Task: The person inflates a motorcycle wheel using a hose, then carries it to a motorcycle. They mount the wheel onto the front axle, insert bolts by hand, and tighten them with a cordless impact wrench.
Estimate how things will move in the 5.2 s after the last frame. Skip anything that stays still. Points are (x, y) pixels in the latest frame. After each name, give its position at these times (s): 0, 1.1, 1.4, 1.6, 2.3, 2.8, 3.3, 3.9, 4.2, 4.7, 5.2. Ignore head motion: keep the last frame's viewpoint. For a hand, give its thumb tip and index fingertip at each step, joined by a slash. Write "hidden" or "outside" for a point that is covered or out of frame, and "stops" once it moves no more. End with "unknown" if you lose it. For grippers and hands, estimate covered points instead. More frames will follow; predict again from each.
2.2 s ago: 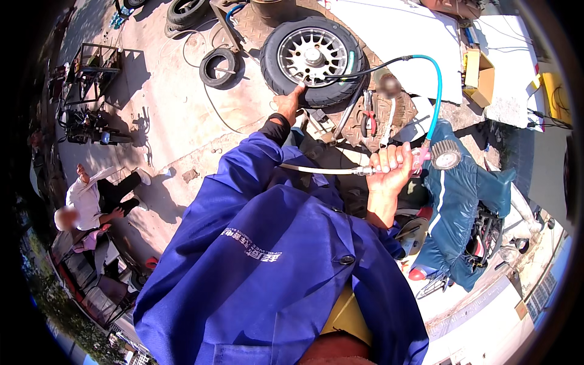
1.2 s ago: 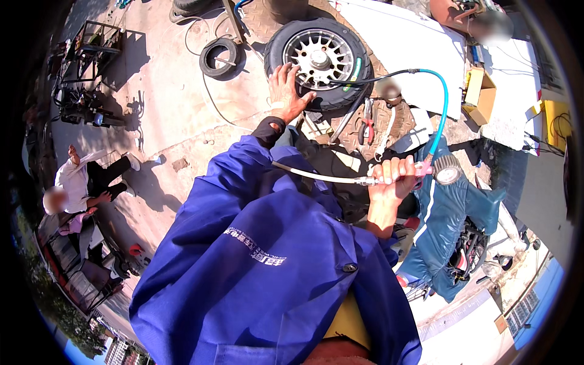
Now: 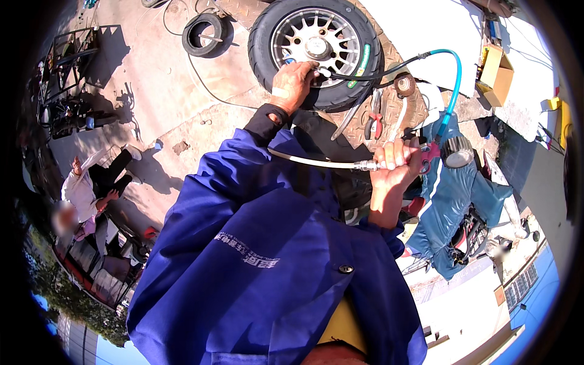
pink tire inflator with gauge and hose: (429, 153) (427, 144) (422, 141) (418, 138) (420, 132) (420, 135) (414, 135) (375, 83) (370, 76) stops
left hand: (316, 73)/(316, 66) (330, 89)/(316, 71) (287, 71)/(258, 60) (279, 72)/(281, 66) (281, 72)/(278, 62) (253, 68)/(272, 60) (253, 69)/(270, 63) (339, 82)/(313, 66) (335, 77)/(314, 68) (334, 77)/(314, 70) (326, 76)/(315, 71)
right hand: (417, 140)/(408, 159) (415, 130)/(405, 150) (414, 129)/(403, 148) (407, 124)/(398, 144) (406, 119)/(396, 134) (407, 121)/(395, 133) (402, 118)/(395, 139) (355, 73)/(354, 83) (352, 68)/(347, 73) (351, 68)/(344, 72) (349, 64)/(343, 70)

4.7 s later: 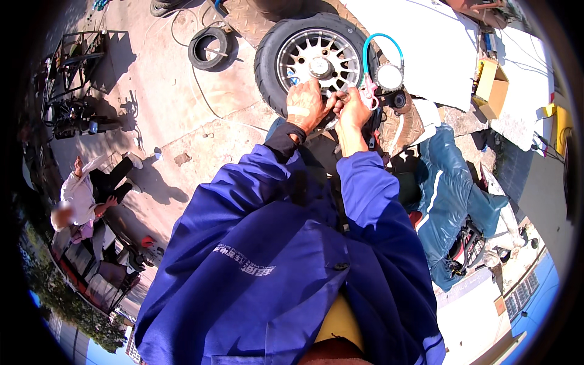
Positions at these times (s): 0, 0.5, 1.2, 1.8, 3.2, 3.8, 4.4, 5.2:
pink tire inflator with gauge and hose: (368, 93) (366, 93) (368, 99) outside hidden hidden hidden hidden
left hand: (333, 96)/(314, 89) (326, 95)/(316, 90) (325, 87)/(318, 77) (260, 5)/(255, 2) (311, 99)/(319, 88) (309, 96)/(321, 88) (286, 112)/(260, 88) (280, 96)/(306, 93)
right hand: (349, 87)/(343, 91) (347, 84)/(342, 89) (346, 93)/(348, 88) outside (335, 96)/(348, 69) (335, 99)/(336, 92) (314, 98)/(323, 97) (334, 93)/(337, 83)

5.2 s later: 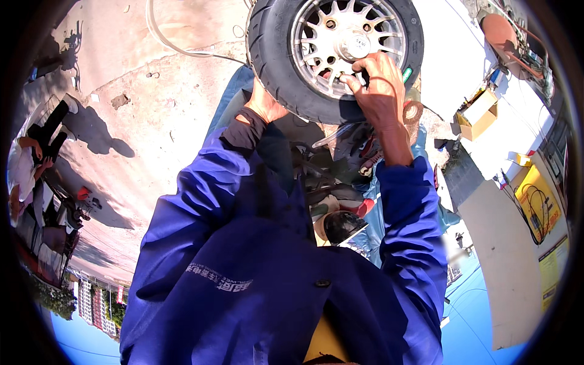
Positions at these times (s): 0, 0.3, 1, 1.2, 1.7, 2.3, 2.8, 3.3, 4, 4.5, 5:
left hand: (268, 55)/(303, 58) (265, 57)/(305, 58) (224, 72)/(266, 62) (199, 73)/(245, 62) (209, 27)/(217, 1) (280, 84)/(268, 51) (322, 71)/(330, 62) (322, 75)/(334, 65) (318, 69)/(335, 67) (330, 73)/(338, 66) (340, 65)/(335, 52)
right hand: (348, 78)/(358, 69) (344, 78)/(355, 79) (359, 74)/(362, 66) (361, 73)/(362, 66) (360, 70)/(361, 65) (357, 64)/(359, 58) (363, 63)/(364, 56) (358, 67)/(365, 55) (367, 64)/(371, 57) (362, 65)/(370, 52) (363, 79)/(374, 64)

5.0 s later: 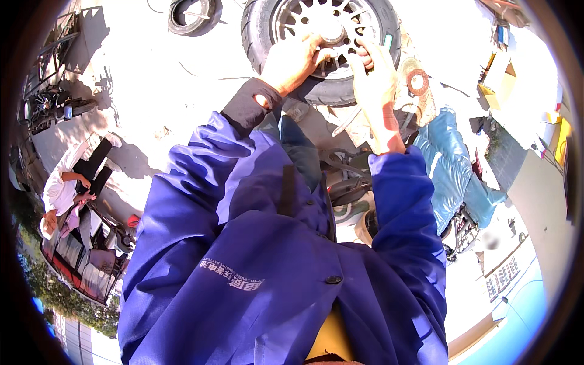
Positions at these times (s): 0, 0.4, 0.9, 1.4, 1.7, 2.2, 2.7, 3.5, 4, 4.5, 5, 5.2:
left hand: (328, 52)/(320, 42) (308, 85)/(297, 54) (294, 75)/(269, 46) (295, 74)/(270, 45) (297, 72)/(273, 44) (297, 73)/(273, 44) (298, 72)/(273, 44) (298, 72)/(274, 45) (291, 60)/(270, 49) (276, 55)/(271, 49) (230, 31)/(246, 36) (227, 34)/(243, 39)
right hand: (351, 57)/(356, 41) (320, 115)/(305, 127) (432, 312)/(329, 306) (446, 339)/(344, 349) (337, 104)/(333, 80) (332, 84)/(331, 57) (332, 89)/(332, 57) (335, 91)/(339, 57) (351, 92)/(385, 68) (350, 83)/(393, 68) (382, 43)/(395, 50) (378, 45)/(393, 51)

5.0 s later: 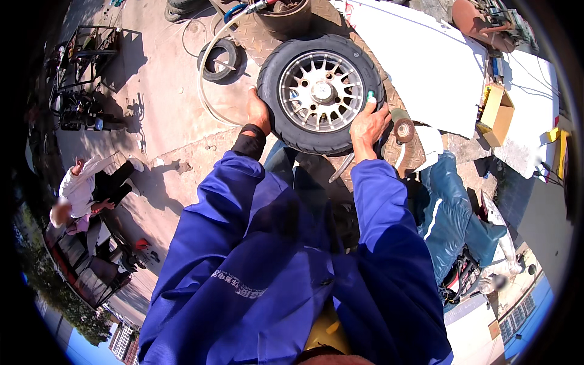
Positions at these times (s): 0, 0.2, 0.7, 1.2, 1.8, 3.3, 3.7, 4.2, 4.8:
black tire on silver spoked wheel: (321, 93) (319, 96) (317, 90) (308, 91) (289, 102) (307, 81) (311, 82) (329, 104) (313, 175)
left hand: (251, 87)/(265, 92) (249, 89)/(262, 95) (248, 82)/(257, 81) (254, 94)/(260, 90) (233, 108)/(246, 104) (232, 69)/(256, 71) (240, 68)/(267, 71) (302, 122)/(312, 119) (291, 195)/(310, 190)
right hand: (372, 99)/(386, 104) (369, 100)/(384, 105) (358, 121)/(372, 113) (392, 148)/(395, 145) (385, 103)/(388, 98) (388, 140)/(406, 121) (366, 144)/(375, 136) (368, 125)/(370, 114) (341, 221)/(370, 197)

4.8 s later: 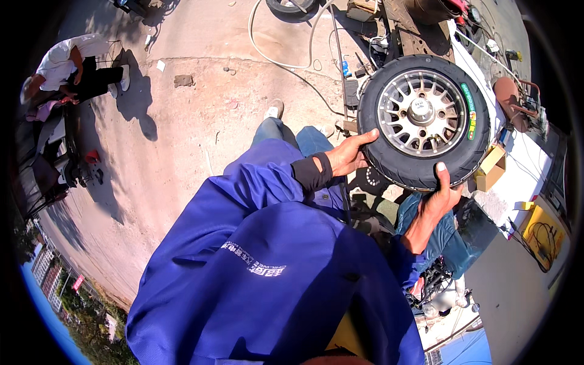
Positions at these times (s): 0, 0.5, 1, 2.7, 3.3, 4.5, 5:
black tire on silver spoked wheel: (422, 119) (322, 132) (266, 92) (286, 118) (167, 104) (105, 165) (66, 200)
left hand: (376, 131)/(383, 137) (269, 101)/(291, 108) (225, 102)/(235, 106) (181, 225)/(183, 223) (173, 236)/(174, 234) (116, 243)/(117, 241) (76, 209)/(78, 202)
right hand: (441, 165)/(457, 157) (336, 177)/(369, 158) (263, 140)/(310, 107) (301, 138)/(306, 119) (178, 101)/(164, 88) (107, 171)/(102, 159) (63, 204)/(61, 191)

